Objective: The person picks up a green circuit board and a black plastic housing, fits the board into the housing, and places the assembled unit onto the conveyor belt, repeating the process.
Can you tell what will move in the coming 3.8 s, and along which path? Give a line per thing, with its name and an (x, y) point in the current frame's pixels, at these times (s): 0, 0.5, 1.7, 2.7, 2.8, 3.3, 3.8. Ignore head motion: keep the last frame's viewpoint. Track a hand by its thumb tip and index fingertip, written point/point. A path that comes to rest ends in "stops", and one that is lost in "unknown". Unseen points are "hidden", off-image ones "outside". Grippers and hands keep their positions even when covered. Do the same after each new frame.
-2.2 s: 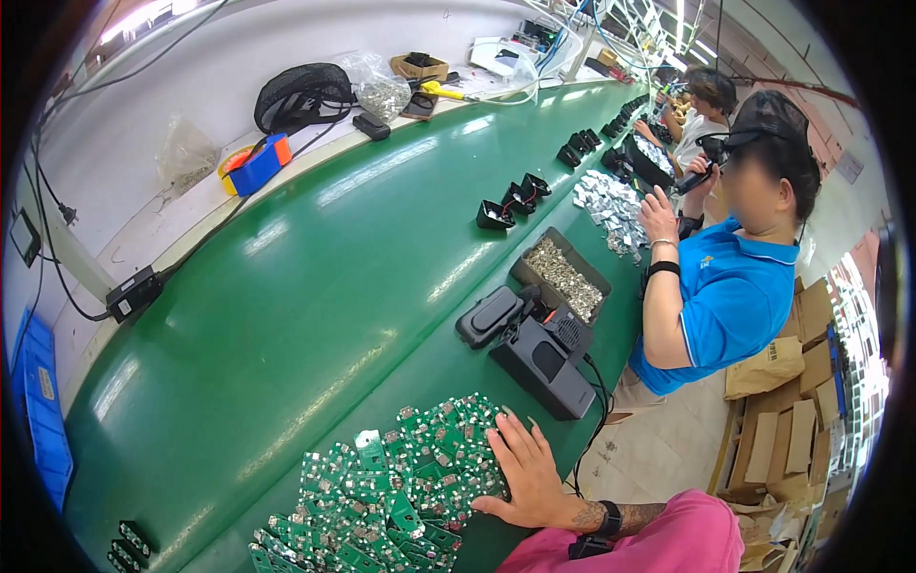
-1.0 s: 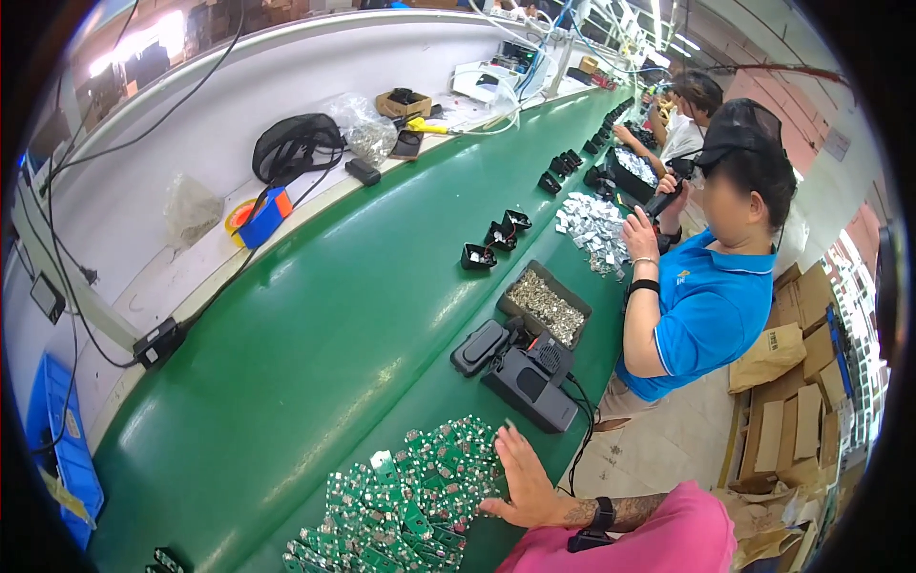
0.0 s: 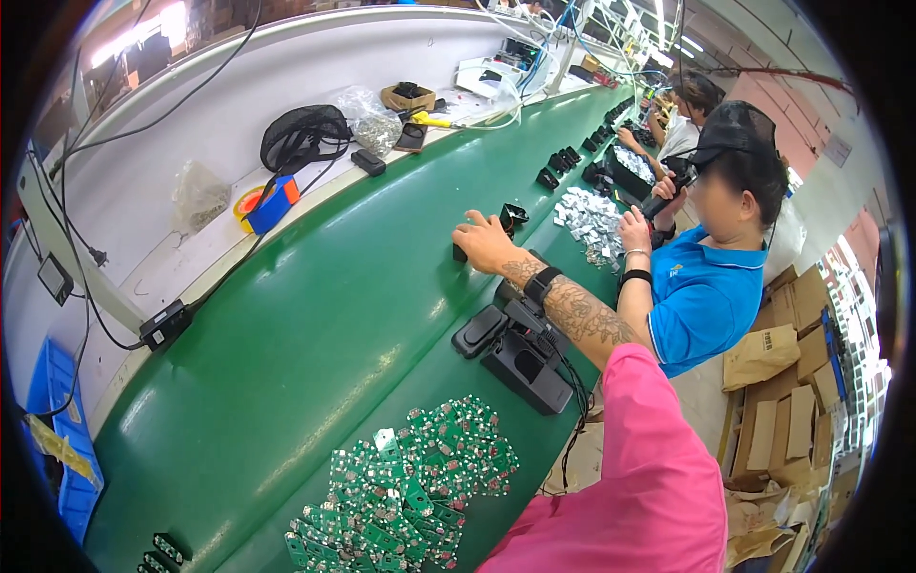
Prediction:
black plastic housing: (462, 249) (443, 281) (397, 558) (409, 530) (409, 532) (417, 533) (402, 534)
left hand: outside outside (407, 561)/(406, 554) (403, 514)/(406, 511) (401, 518)/(405, 516) (406, 520)/(401, 514) (408, 521)/(410, 513)
right hand: (471, 249)/(461, 241) (447, 292)/(449, 287) (399, 448)/(393, 434) (438, 496)/(428, 495) (436, 495)/(425, 497) (441, 513)/(429, 505) (439, 490)/(423, 488)

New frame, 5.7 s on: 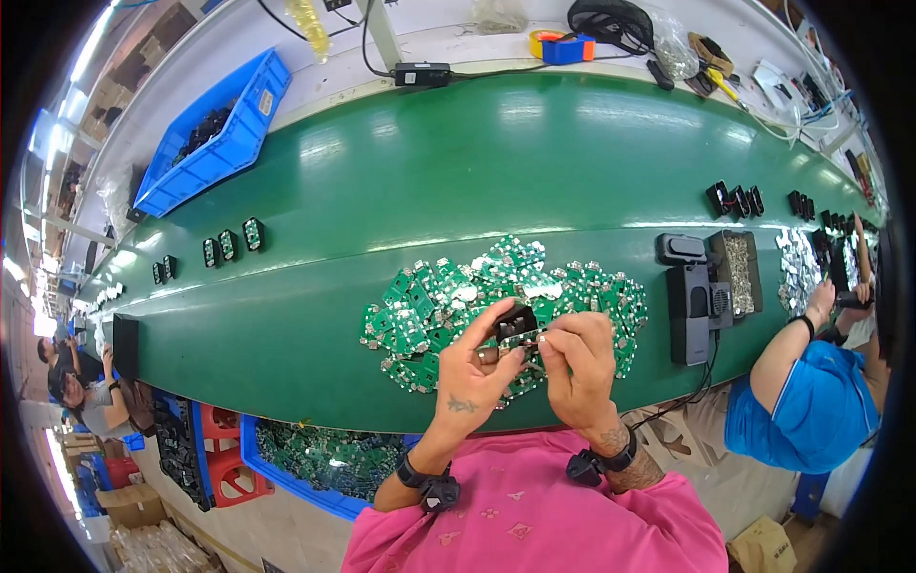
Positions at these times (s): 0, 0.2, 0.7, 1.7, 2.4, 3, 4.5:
black plastic housing: (515, 325) (514, 321) (530, 325) (510, 327) (518, 333) (510, 329) (379, 231)
green circuit board: (521, 340) (524, 339) (531, 345) (515, 346) (514, 345) (510, 334) (376, 232)
left hand: (521, 352)/(507, 300) (514, 354)/(500, 302) (522, 362)/(526, 310) (518, 366)/(499, 307) (496, 351)/(507, 306) (500, 348)/(496, 302) (369, 229)/(372, 212)
right hand: (544, 344)/(546, 339) (543, 354)/(548, 349) (544, 362)/(549, 364) (531, 358)/(530, 349) (524, 368)/(533, 375) (526, 353)/(533, 360) (536, 412)/(544, 411)

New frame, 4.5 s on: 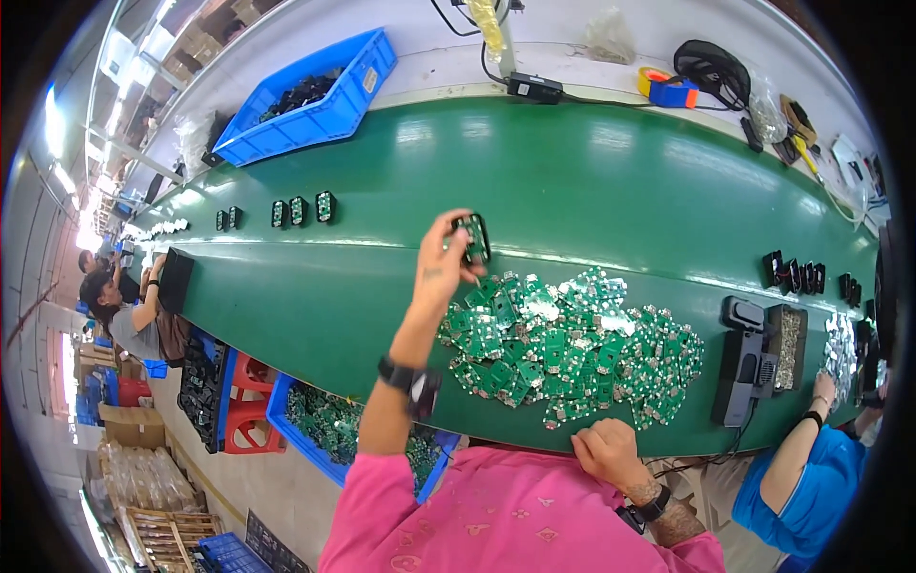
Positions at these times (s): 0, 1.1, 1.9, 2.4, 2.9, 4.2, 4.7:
black plastic housing: (472, 238) (420, 214) stops
green circuit board: (469, 238) (419, 213) stops
black plastic housing: (774, 268) (774, 268) (769, 260) (561, 366) (536, 354) (577, 341) (583, 345)
green circuit board: hidden hidden hidden hidden (605, 281) (567, 353) (570, 353)
left hand: (458, 233)/(463, 216) (407, 201)/(407, 188) (516, 338)/(513, 317) (551, 378)/(562, 347) (515, 359)/(515, 357) (566, 370)/(560, 312) (573, 363)/(573, 320)
right hand: (577, 439)/(584, 440) (697, 315)/(704, 304) (760, 258)/(771, 247) (561, 373)/(572, 353) (603, 293)/(607, 269) (579, 355)/(586, 340) (582, 366)/(584, 358)

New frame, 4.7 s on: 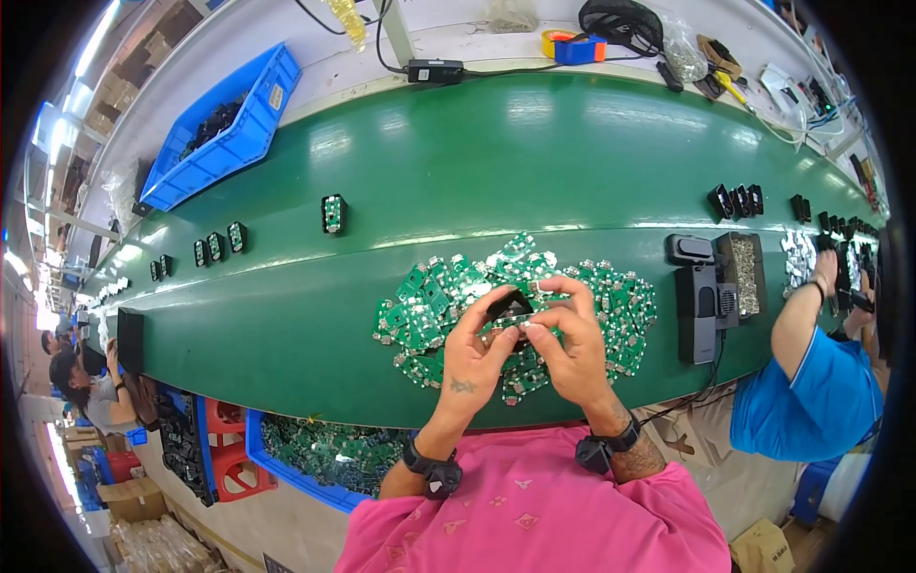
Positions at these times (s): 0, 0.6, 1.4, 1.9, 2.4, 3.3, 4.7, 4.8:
black plastic housing: (510, 311) (509, 314) (500, 317) (494, 317) (513, 321) (523, 311) (494, 283) (437, 216)
green circuit board: (512, 324) (514, 333) (511, 329) (499, 329) (513, 334) (526, 324) (492, 283) (436, 215)
left hand: (518, 333)/(510, 290) (512, 342)/(503, 298) (502, 339)/(497, 300) (507, 345)/(484, 292) (503, 343)/(497, 299) (501, 334)/(504, 289) (476, 265)/(482, 249) (425, 208)/(432, 196)
right hand: (528, 334)/(528, 326) (533, 345)/(538, 344) (520, 337)/(524, 339) (510, 336)/(510, 323) (516, 325)/(520, 336) (533, 328)/(539, 337) (523, 306)/(520, 270) (539, 308)/(539, 277)

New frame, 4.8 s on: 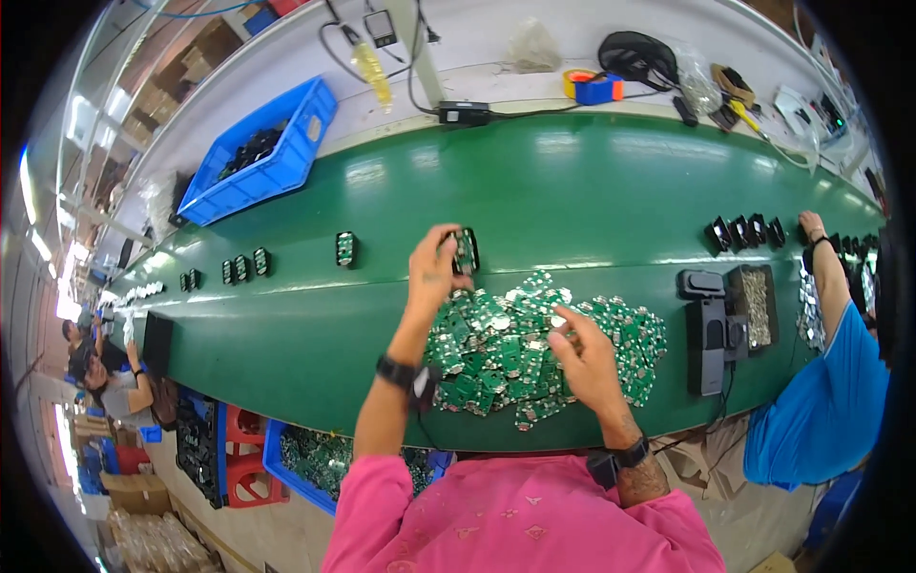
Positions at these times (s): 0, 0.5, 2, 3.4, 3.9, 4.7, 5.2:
black plastic housing: (464, 252) (433, 240) stops
green circuit board: (462, 251) (432, 239) stops
black plastic housing: (719, 233) (719, 233) (519, 350) (537, 339) (537, 339) (546, 341) (538, 336)
green circuit board: hidden hidden (584, 305) (556, 347) (546, 351) stops
left hand: (453, 244)/(460, 232) (421, 229)/(425, 219) (525, 347)/(533, 344) (545, 359)/(543, 320) (542, 353)/(538, 317) (545, 365)/(552, 325) (540, 363)/(549, 326)
right hand: (554, 340)/(555, 311) (627, 293)/(637, 269) (577, 316)/(578, 296) (558, 351)/(562, 336) (555, 360)/(559, 354) (565, 365)/(570, 366) (560, 361)/(564, 362)

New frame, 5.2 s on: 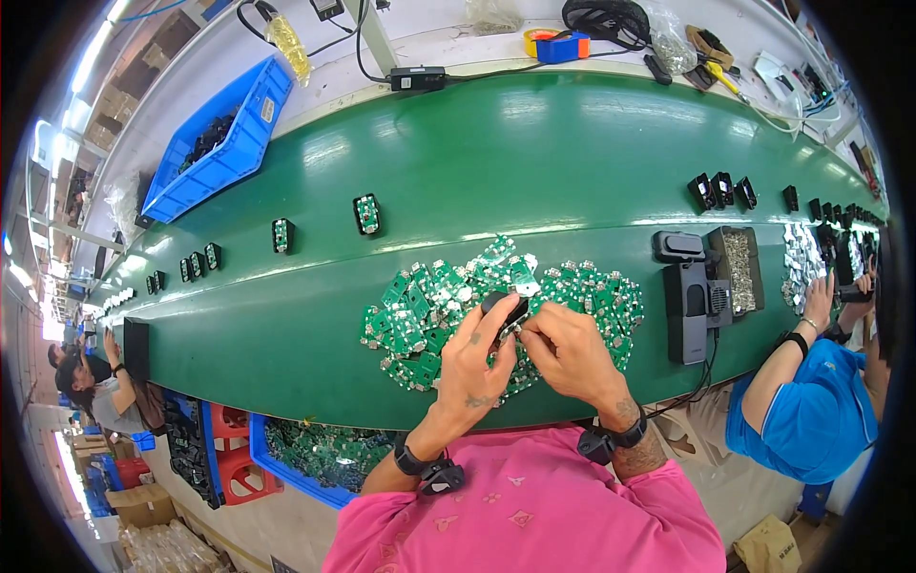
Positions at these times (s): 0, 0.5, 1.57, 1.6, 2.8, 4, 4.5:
black plastic housing: (505, 309) (476, 308) (501, 289) (499, 287) (520, 319) (520, 325) (526, 336)
left hand: (506, 339)/(513, 299) (485, 332)/(470, 283) (511, 307)/(491, 263) (508, 303)/(487, 261) (505, 339)/(516, 292) (511, 318)/(513, 300) (509, 350)/(509, 330)
right hand: (527, 337)/(532, 337) (504, 321)/(513, 320) (514, 312)/(523, 326) (515, 311)/(524, 325) (540, 340)/(549, 350) (533, 326)/(527, 294) (528, 351)/(523, 323)

